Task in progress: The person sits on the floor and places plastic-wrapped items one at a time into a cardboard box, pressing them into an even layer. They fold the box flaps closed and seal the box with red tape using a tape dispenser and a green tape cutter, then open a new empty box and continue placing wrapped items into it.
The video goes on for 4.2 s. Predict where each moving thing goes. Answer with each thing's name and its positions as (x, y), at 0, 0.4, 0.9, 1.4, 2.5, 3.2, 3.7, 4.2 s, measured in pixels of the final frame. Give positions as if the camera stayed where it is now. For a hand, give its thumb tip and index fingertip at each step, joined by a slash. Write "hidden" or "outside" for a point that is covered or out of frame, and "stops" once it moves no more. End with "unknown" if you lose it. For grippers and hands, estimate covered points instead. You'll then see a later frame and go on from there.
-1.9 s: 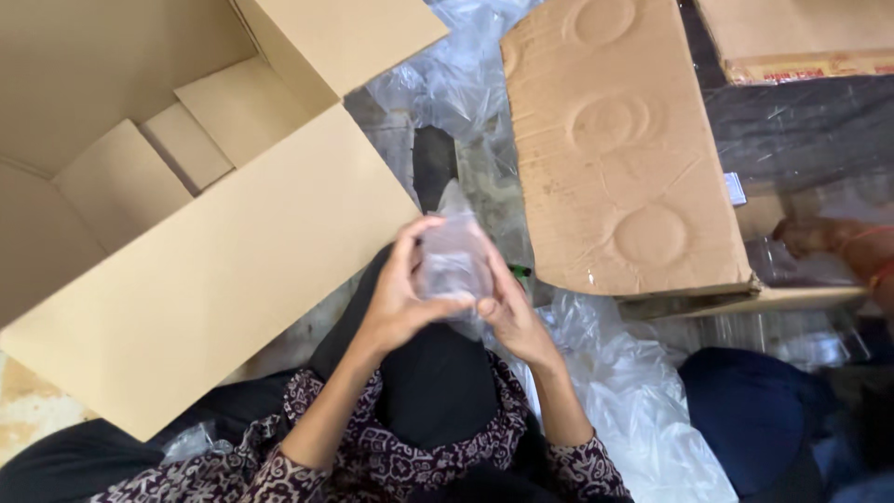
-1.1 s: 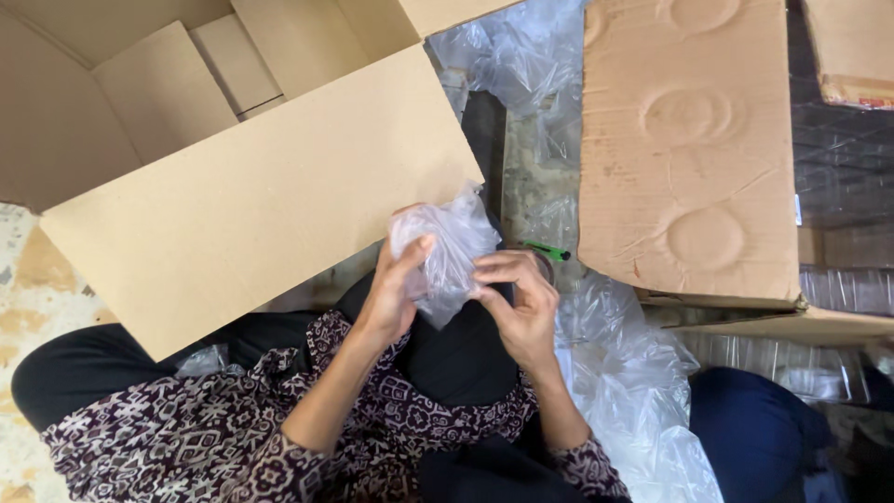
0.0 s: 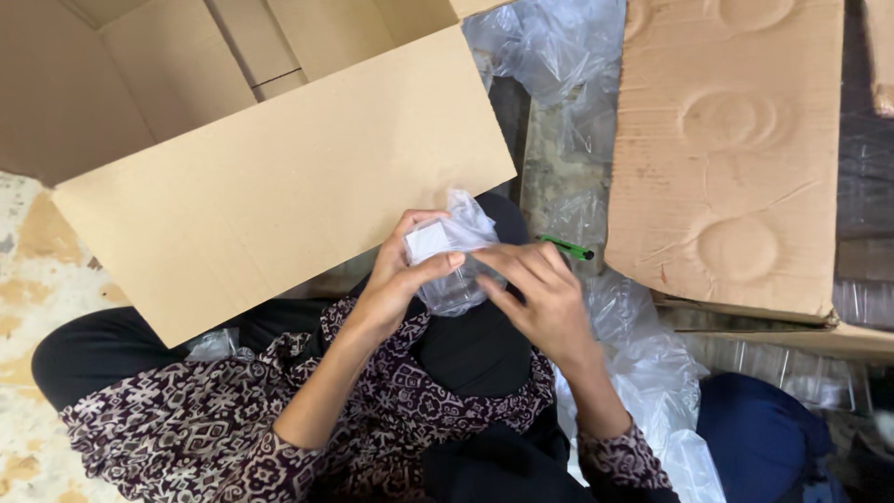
crumpled clear plastic bag: (454, 249) (489, 238) (489, 235) (477, 227) (462, 267) (431, 282) (454, 325) (464, 332)
small clear plastic container: (451, 272) (483, 262) (483, 264) (473, 263) (480, 296) (482, 314) (494, 350) (499, 347)
left hand: (458, 261)/(448, 220) (459, 249)/(457, 193) (478, 269)/(461, 202) (484, 294)/(447, 206) (456, 317)/(438, 208) (503, 342)/(505, 283) (508, 413)/(505, 300) (491, 401)/(495, 311)
right hand: (482, 284)/(481, 260) (507, 269)/(520, 270) (529, 257)/(544, 257) (514, 243)/(525, 230) (531, 266)/(540, 231) (505, 315)/(527, 270) (522, 336)/(532, 329) (536, 335)/(539, 366)

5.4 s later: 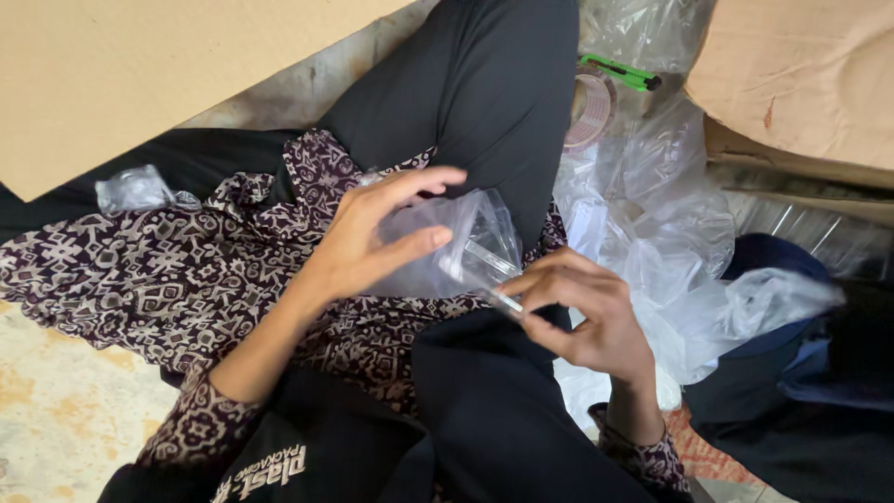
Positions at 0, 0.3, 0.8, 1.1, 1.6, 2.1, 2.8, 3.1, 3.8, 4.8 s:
crumpled clear plastic bag: (426, 245) (401, 263) (393, 266) (419, 260) (428, 266) (326, 191) (344, 205) (327, 195) (333, 210) (338, 214)
small clear plastic container: (475, 254) (474, 292) (470, 293) (460, 273) (462, 262) (728, 310) hidden hidden hidden hidden
plastic-wrapped clear container: (636, 31) (636, 31) (636, 31) (636, 31) (636, 31) (636, 31) (636, 31) (636, 31) (636, 31) (608, 7)
left hand: (448, 241)/(459, 184) (473, 303)/(504, 245) (468, 302)/(502, 250) (460, 266)/(480, 224) (416, 296)/(439, 216) (338, 170)/(333, 174) (358, 177)/(348, 187) (338, 158)/(333, 147) (330, 180)/(350, 172) (334, 183)/(353, 171)
right hand: (521, 316)/(527, 312) (506, 344)/(523, 341) (516, 339)/(527, 335) (701, 273)/(649, 274) (493, 231)/(507, 228) (711, 351)/(696, 349) (553, 345)/(531, 363) (608, 308)/(565, 299) (619, 138)/(613, 137) (584, 20)/outside

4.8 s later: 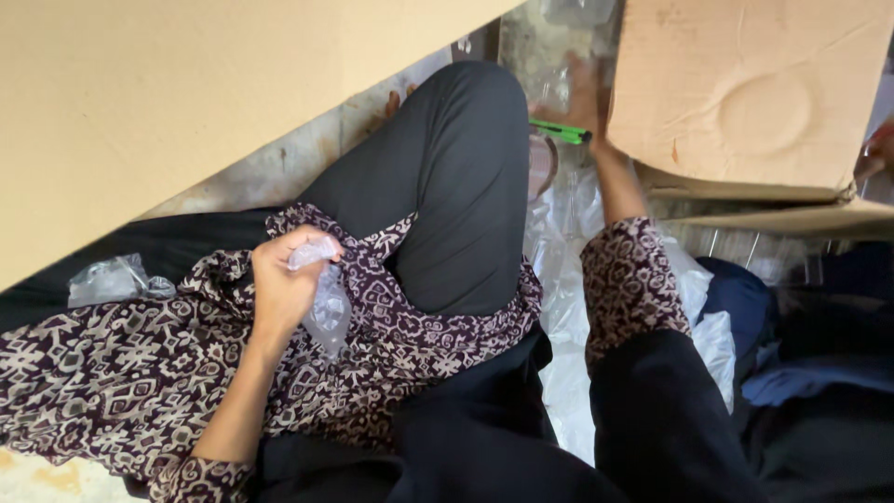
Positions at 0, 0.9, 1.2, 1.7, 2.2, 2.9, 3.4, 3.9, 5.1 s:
crumpled clear plastic bag: (323, 293) (434, 352) (427, 340) (423, 317) (425, 363) (426, 363) (426, 361) (422, 357) (352, 240)
plastic-wrapped clear container: (566, 87) (497, 285) (482, 294) (482, 282) (454, 305) (460, 305) (454, 305) (453, 299) (385, 228)
left hand: (317, 262)/(336, 249) (500, 307)/(488, 229) (447, 281)/(465, 222) (424, 259)/(430, 254) (477, 364)/(488, 235) (484, 352)/(490, 238) (481, 351)/(489, 241) (485, 329)/(487, 236) (377, 145)/(379, 113)
right hand: (528, 99)/(563, 34) (513, 313)/(571, 226) (520, 296)/(637, 204) (474, 291)/(502, 222) (472, 329)/(507, 239) (484, 341)/(559, 235) (489, 309)/(489, 258) (496, 293)/(483, 258) (458, 170)/(438, 74)

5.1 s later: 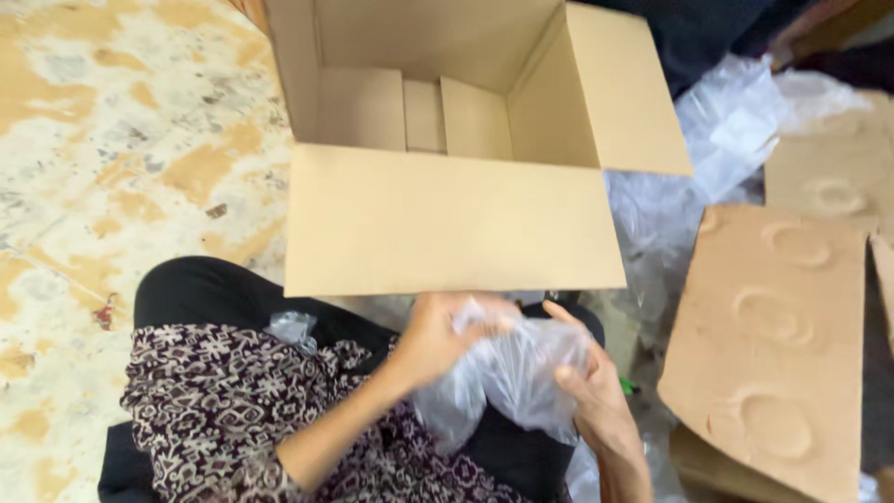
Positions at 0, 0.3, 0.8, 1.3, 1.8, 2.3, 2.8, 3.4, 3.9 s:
open cardboard box: (454, 133) (451, 122) (468, 172) (468, 172) (468, 172) (468, 172) (472, 110) (457, 184) (458, 271)
crumpled clear plastic bag: (451, 384) (405, 203) (337, 319) (288, 358) (271, 336) hidden hidden hidden hidden
plastic-wrapped clear container: (535, 370) (528, 245) (484, 261) (460, 328) (453, 347) (477, 351) (488, 171) (348, 196) hidden
left hand: (503, 329)/(510, 311) (431, 155)/(421, 134) (351, 270)/(344, 229) (256, 373)/(280, 346) (316, 379)/(271, 372) (374, 303)/(389, 261) (416, 232)/(418, 224) (403, 294)/(403, 287) (407, 284)/(410, 242)
right hand: (555, 367)/(549, 306) (578, 263)/(562, 234) (527, 281)/(524, 241) (483, 333)/(497, 296) (476, 352)/(491, 313) (515, 347)/(523, 313) (525, 164)/(556, 128) (393, 199)/(397, 158) outside

